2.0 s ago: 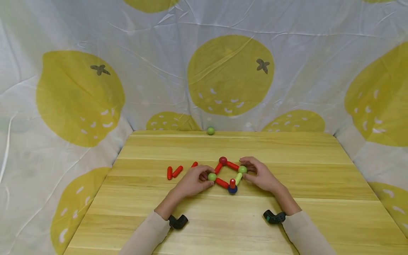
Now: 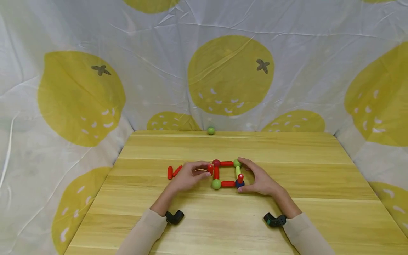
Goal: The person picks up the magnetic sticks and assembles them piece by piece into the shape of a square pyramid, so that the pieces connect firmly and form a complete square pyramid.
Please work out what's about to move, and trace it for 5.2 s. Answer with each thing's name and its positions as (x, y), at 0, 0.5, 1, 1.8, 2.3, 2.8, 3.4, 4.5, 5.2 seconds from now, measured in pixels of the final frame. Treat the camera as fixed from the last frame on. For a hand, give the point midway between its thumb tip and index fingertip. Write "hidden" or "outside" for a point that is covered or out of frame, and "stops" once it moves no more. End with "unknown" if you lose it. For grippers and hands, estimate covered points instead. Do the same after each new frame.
red magnetic stick: (210, 169) (216, 178) (217, 180) (226, 181) (236, 176) (236, 175) (236, 175) (236, 175) (239, 177)
red magnetic stick: (177, 171) (177, 171) (177, 171) (177, 171) (177, 171) (177, 171) (179, 168) (212, 172) (216, 181)
left hand: (207, 172) (214, 179) (209, 173) (208, 174) (211, 182) (203, 174) (180, 170) (207, 171) (203, 167)

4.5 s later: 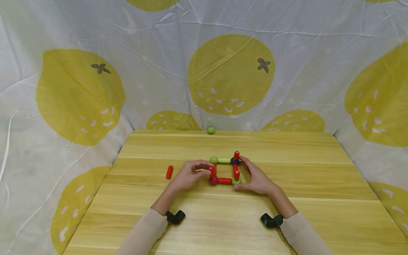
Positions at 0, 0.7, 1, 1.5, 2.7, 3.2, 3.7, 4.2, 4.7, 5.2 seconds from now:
red magnetic stick: (237, 175) (240, 177) (239, 165) (239, 156) (236, 154) (236, 154) (236, 154) (236, 154) (236, 154) (232, 157)
red magnetic stick: (212, 172) (217, 181) (222, 179) (233, 175) (235, 172) (235, 172) (235, 172) (235, 172) (235, 172) (231, 172)
red magnetic stick: (170, 172) (170, 172) (170, 172) (170, 172) (173, 168) (197, 166) (214, 170) (214, 172) (214, 172) (216, 169)
left hand: (208, 171) (203, 167) (204, 171) (208, 176) (172, 167) (195, 165) (210, 168) (204, 165) (207, 162) (213, 162)
right hand: (232, 172) (232, 174) (233, 168) (233, 169) (232, 170) (231, 169) (232, 169) (237, 166) (236, 163) (229, 164)

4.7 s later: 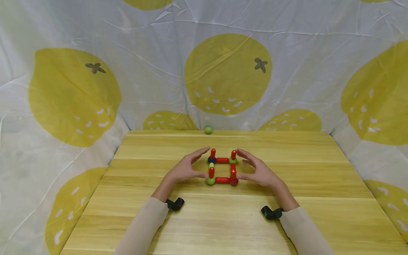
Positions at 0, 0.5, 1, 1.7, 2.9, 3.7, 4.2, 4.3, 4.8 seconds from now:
red magnetic stick: (233, 154) (230, 157) (229, 159) stops
green magnetic ball: (208, 130) (208, 130) (208, 130) (208, 130) (207, 134) (217, 152) (222, 163) stops
left hand: (205, 163) (211, 163) (214, 165) (207, 149) (205, 136) (215, 152) (220, 164) stops
right hand: (233, 163) (226, 164) (224, 163) (228, 169) (228, 171) (228, 171) (228, 170) (228, 168) (225, 167)

